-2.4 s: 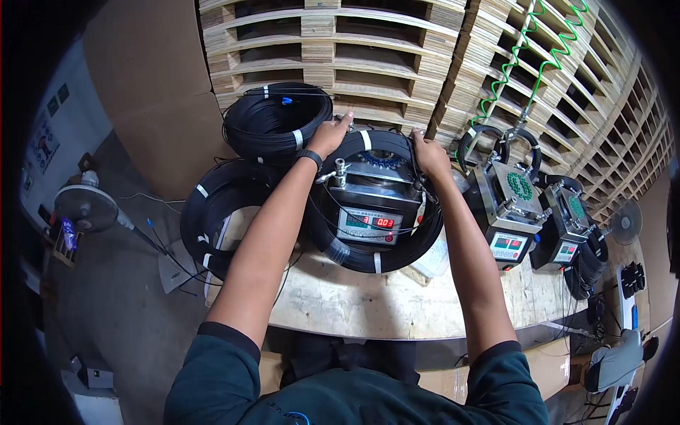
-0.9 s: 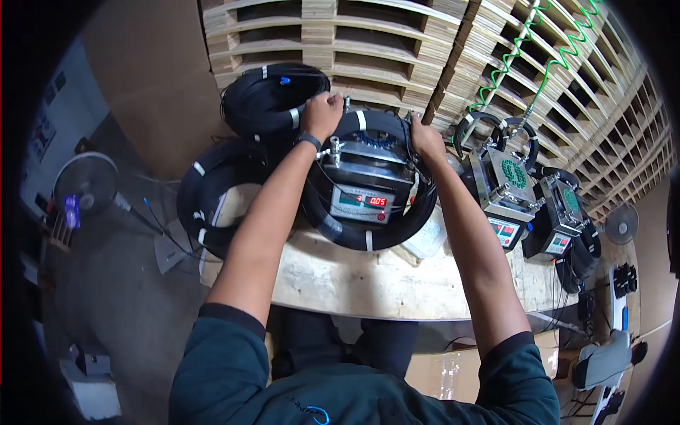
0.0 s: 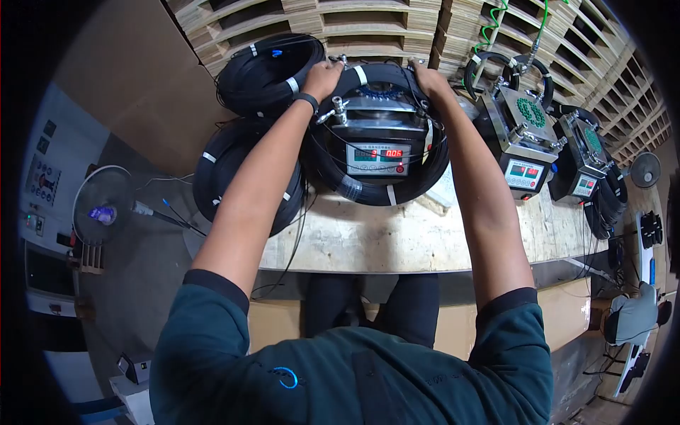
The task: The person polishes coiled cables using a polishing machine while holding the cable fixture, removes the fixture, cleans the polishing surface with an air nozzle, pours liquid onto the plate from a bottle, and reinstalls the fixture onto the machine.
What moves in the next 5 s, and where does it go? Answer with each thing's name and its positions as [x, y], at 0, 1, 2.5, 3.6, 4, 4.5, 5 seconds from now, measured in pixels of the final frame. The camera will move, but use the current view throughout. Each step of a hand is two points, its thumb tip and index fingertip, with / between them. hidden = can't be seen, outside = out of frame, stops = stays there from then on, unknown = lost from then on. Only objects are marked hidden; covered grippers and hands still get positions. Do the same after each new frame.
left hand: [342, 62]/[336, 71] [336, 59]/[323, 55] [336, 51]/[334, 59] [339, 58]/[338, 72] [343, 58]/[341, 71] [338, 69]/[346, 68] [337, 67]/[342, 77]

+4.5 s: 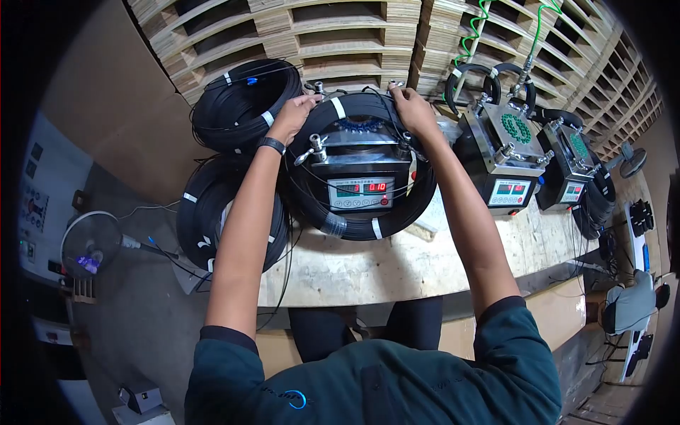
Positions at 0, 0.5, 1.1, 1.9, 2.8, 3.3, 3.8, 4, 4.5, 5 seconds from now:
left hand: [314, 99]/[323, 97] [314, 98]/[319, 108] [322, 81]/[322, 99] [323, 77]/[317, 102] [322, 84]/[311, 104] [323, 82]/[316, 103] [324, 83]/[317, 102] [325, 82]/[318, 102] [317, 83]/[309, 86] [324, 80]/[317, 97]
right hand: [391, 84]/[402, 93] [393, 87]/[405, 98] [376, 84]/[393, 98] [381, 80]/[404, 93] [385, 76]/[403, 87] [381, 78]/[405, 87] [385, 76]/[412, 90] [378, 80]/[410, 88] [388, 75]/[415, 86] [383, 75]/[398, 91]

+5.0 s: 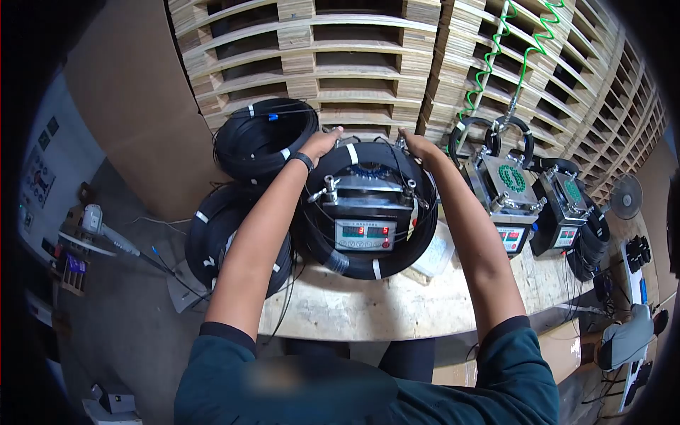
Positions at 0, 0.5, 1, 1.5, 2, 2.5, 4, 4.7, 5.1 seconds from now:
metal clamp lever: [407, 138] [402, 136] [403, 134] [399, 131] [398, 128] [394, 130] [403, 137] [399, 133] [400, 133]
left hand: [341, 126]/[332, 141] [347, 130]/[338, 139] [347, 135]/[345, 128] [346, 134]/[342, 129] [345, 134]/[341, 130] [344, 133]/[340, 131] [348, 130]/[332, 136] [347, 135]/[345, 129] [350, 131]/[323, 125]
right hand: [394, 126]/[405, 142] [390, 134]/[395, 142] [393, 141]/[392, 142] [390, 138]/[391, 133] [394, 135]/[388, 127] [390, 133]/[385, 131] [390, 136]/[402, 141] [389, 138]/[385, 137] [391, 137]/[390, 139]

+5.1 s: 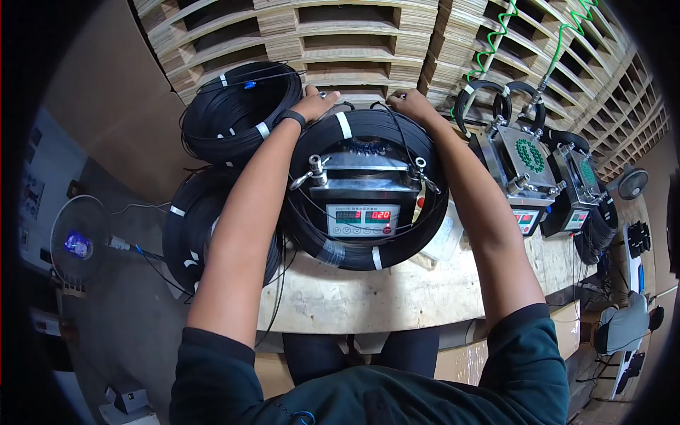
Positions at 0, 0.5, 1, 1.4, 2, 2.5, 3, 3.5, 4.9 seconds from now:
metal clamp lever: [300, 181] [300, 181] [300, 181] [306, 175] [304, 178] [314, 183] [308, 183] [301, 177] [299, 174]
left hand: [340, 94]/[308, 89] [339, 97]/[318, 98] [335, 118]/[326, 105] [324, 169]/[300, 141] [309, 182]/[299, 184] [326, 183]/[316, 190] [318, 185]/[305, 192] [306, 185]/[287, 185] [302, 183]/[283, 186]
right hand: [390, 100]/[390, 103] [387, 102]/[382, 102] [397, 95]/[396, 95] [425, 169]/[434, 151] [421, 188]/[433, 195] [413, 188]/[423, 199] [416, 189]/[427, 198] [426, 185]/[442, 193] [427, 184]/[440, 191]

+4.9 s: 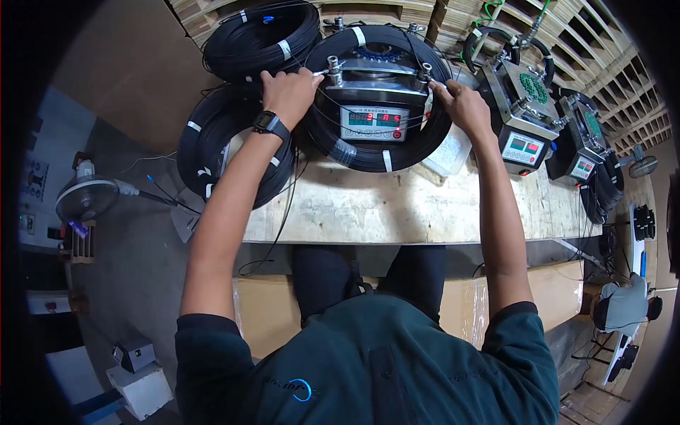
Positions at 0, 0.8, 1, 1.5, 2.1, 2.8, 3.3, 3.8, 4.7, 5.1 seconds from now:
metal clamp lever: [317, 74] [315, 76] [332, 82] [315, 76] [319, 77] [317, 79] [323, 82] [318, 79] stops
metal clamp lever: [437, 86] [435, 87] [421, 88] [436, 86] [430, 89] [435, 88] stops
left hand: [320, 79]/[302, 85] [319, 79]/[302, 89] [352, 83]/[336, 98] [321, 82]/[299, 92] [330, 83]/[312, 89] [324, 81]/[312, 97] [331, 86]/[313, 92] [321, 82]/[306, 89] stops
right hand: [434, 84]/[446, 96] [430, 86]/[443, 98] [410, 84]/[422, 100] [431, 86]/[440, 95] [429, 87]/[437, 98] [433, 84]/[442, 102] [429, 86]/[442, 105] [431, 86]/[440, 105] [430, 86]/[445, 99] [430, 89]/[447, 99]

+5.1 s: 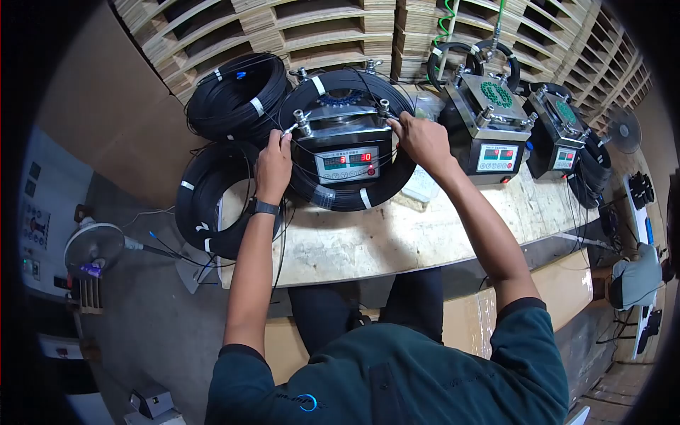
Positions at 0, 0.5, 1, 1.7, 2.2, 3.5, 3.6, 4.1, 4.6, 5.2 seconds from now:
metal clamp lever: [295, 73] [295, 73] [295, 73] [295, 73] [309, 68] [296, 74] stops
metal clamp lever: [375, 64] [375, 64] [368, 64] [369, 64] [360, 68] [371, 66] stops
left hand: [288, 136]/[281, 142] [302, 89]/[293, 86] [307, 78]/[304, 84] [308, 78]/[304, 89] [318, 61]/[305, 79] [309, 92]/[302, 76] [308, 97]/[295, 79] [306, 121]/[286, 112] [313, 128]/[308, 137] [333, 130]/[312, 139]
right hand: [390, 124]/[408, 130] [383, 84]/[397, 78] [352, 57]/[374, 75] [355, 64]/[363, 64] [359, 63]/[357, 65] [358, 70]/[360, 72] [360, 69]/[364, 73] [381, 107]/[384, 84] [391, 120]/[398, 100] [394, 120]/[401, 100]

